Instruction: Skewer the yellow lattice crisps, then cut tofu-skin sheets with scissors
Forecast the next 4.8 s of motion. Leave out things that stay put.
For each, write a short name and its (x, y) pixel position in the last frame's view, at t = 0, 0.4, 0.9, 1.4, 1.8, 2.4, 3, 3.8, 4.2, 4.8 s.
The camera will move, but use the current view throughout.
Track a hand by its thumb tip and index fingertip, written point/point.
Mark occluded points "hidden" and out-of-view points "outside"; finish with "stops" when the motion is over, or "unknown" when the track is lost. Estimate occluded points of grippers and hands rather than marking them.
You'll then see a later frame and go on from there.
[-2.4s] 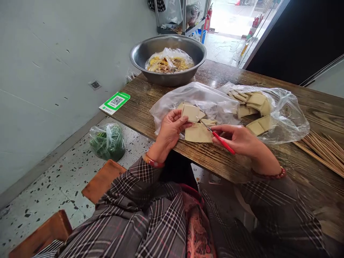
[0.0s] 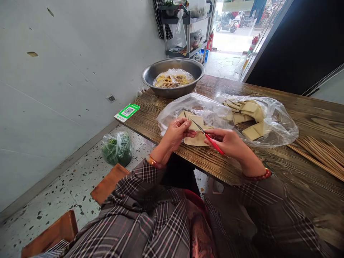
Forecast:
red-handled scissors: (207, 137) (208, 136) (208, 134) (219, 125) (219, 125) (214, 132) (219, 126) (225, 119) (220, 120) (205, 118)
small square tofu-skin piece: (196, 123) (199, 125) (200, 126) (181, 113) hidden hidden hidden hidden hidden hidden
small square tofu-skin piece: (196, 122) (196, 122) (196, 122) (196, 122) (197, 121) (195, 121) (178, 100) (163, 98) (177, 111) (192, 123)
left hand: (195, 120)/(191, 124) (198, 121)/(196, 126) (200, 121)/(199, 125) (184, 113)/(183, 108) (197, 123)/(195, 119) (197, 125)/(193, 124) (182, 104)/(177, 103) (167, 100)/(161, 100) (180, 114)/(175, 110) (190, 131)/(199, 124)
right hand: (202, 142)/(200, 134) (203, 139)/(199, 135) (203, 137)/(201, 133) (213, 126)/(212, 122) (213, 126)/(212, 121) (209, 133)/(209, 122) unknown

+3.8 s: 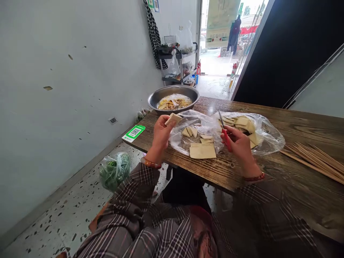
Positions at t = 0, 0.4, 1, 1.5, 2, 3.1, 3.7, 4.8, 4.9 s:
red-handled scissors: (225, 133) (221, 134) (208, 133) (210, 133) (211, 153) (203, 151) (206, 152) (203, 150) (203, 149)
small square tofu-skin piece: (174, 120) (189, 129) (198, 137) (197, 138) (188, 131) (188, 134) (188, 135) (191, 138) (191, 138)
left hand: (176, 120)/(170, 121) (189, 131)/(184, 129) (196, 145)/(204, 138) (198, 142)/(198, 140) (192, 133)/(193, 134) (194, 136)/(194, 137) (194, 136)/(194, 138) (197, 139)/(196, 142) (197, 139)/(196, 142)
right hand: (220, 134)/(220, 126) (217, 137)/(215, 130) (205, 137)/(204, 132) (201, 140)/(206, 129) (206, 159)/(208, 147) (200, 156)/(201, 151) (201, 157)/(204, 152) (199, 154)/(201, 149) (199, 154)/(201, 150)

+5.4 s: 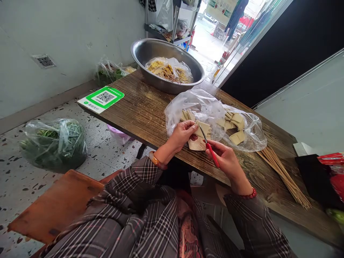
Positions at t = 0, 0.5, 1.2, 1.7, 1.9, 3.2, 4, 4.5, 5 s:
red-handled scissors: (208, 145) (208, 142) (216, 131) (222, 141) (224, 143) (214, 156) (213, 149) stops
small square tofu-skin piece: (202, 130) (201, 130) (188, 121) (196, 127) hidden hidden hidden hidden hidden
rectangular tofu-skin sheet: (197, 145) (197, 145) (197, 145) (197, 145) (205, 142) (195, 128) (201, 133) (202, 135) (203, 137)
left hand: (201, 125)/(197, 129) (201, 126)/(198, 131) (192, 119)/(191, 120) (201, 133)/(199, 128) (207, 150)/(201, 138) (200, 128)/(198, 123) (204, 134)/(201, 131) (205, 136)/(202, 132) (207, 138)/(204, 135)
right hand: (204, 150)/(203, 142) (203, 148)/(202, 140) (212, 135)/(210, 128) (218, 145)/(216, 137) (221, 147)/(219, 139) (211, 163)/(207, 150) (214, 155)/(207, 148) (212, 157)/(207, 148) (213, 154)/(207, 147)

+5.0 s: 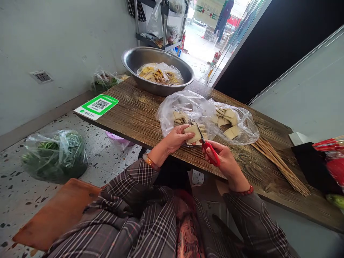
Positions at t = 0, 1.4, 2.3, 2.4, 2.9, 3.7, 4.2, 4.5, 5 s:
red-handled scissors: (205, 144) (205, 147) (201, 144) (201, 144) (202, 145) (202, 144) (200, 142) (201, 142) (199, 137)
rectangular tofu-skin sheet: (195, 133) (187, 123) (189, 126) (189, 126) (189, 126) (192, 129) stops
left hand: (197, 134)/(196, 132) (189, 124)/(187, 120) (194, 126)/(188, 126) (194, 127)/(188, 126) (194, 126)/(188, 126) (194, 127)/(191, 130) (192, 126)/(190, 131) stops
right hand: (205, 149)/(200, 143) (201, 154)/(200, 145) (199, 149)/(195, 143) (199, 149)/(195, 143) (199, 150)/(197, 143) (198, 149)/(197, 142) (196, 147)/(194, 139) (197, 148)/(196, 140) (196, 143)/(194, 141)

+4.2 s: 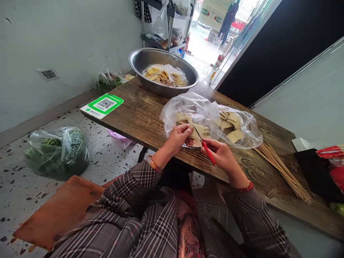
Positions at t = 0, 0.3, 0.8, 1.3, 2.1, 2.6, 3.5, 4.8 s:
red-handled scissors: (204, 144) (205, 145) (203, 139) (206, 132) (217, 142) (217, 143) (217, 144) (209, 146)
rectangular tofu-skin sheet: (197, 132) (196, 132) (197, 132) (189, 128) (192, 130) hidden hidden hidden
left hand: (197, 128)/(194, 133) (197, 128)/(194, 134) (196, 128)/(193, 134) (190, 123)/(189, 127) (194, 138)/(194, 129) (193, 128)/(192, 129) (190, 122)/(190, 124) (200, 131)/(195, 126)
right hand: (200, 150)/(198, 142) (201, 150)/(199, 143) (200, 145)/(198, 143) (202, 136)/(200, 130) (214, 146)/(211, 139) (213, 147)/(210, 140) (215, 148)/(211, 140) (207, 152)/(202, 144)

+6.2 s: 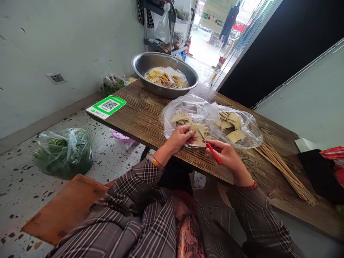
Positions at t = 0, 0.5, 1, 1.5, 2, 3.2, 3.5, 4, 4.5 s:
red-handled scissors: (208, 145) (208, 146) (207, 144) (206, 140) (210, 131) (224, 138) (223, 139) (219, 141) (211, 149)
small square tofu-skin piece: (197, 131) (197, 131) (197, 132) (197, 132) (185, 124) hidden hidden hidden hidden
rectangular tofu-skin sheet: (198, 143) (198, 143) (198, 143) (198, 143) (198, 143) (204, 139) (201, 131) (201, 131) (191, 124)
left hand: (199, 131)/(195, 135) (198, 128)/(194, 133) (199, 130)/(193, 136) (197, 130)/(194, 135) (190, 122)/(189, 126) (197, 143)/(201, 137) (198, 132)/(198, 133) (198, 133)/(198, 133) (193, 124)/(191, 120)
right hand: (205, 150)/(202, 143) (204, 150)/(202, 143) (203, 149)/(201, 141) (201, 145)/(199, 140) (206, 134)/(205, 128) (222, 139)/(219, 132) (221, 140)/(218, 133) (216, 143)/(214, 135) (208, 151)/(204, 143)

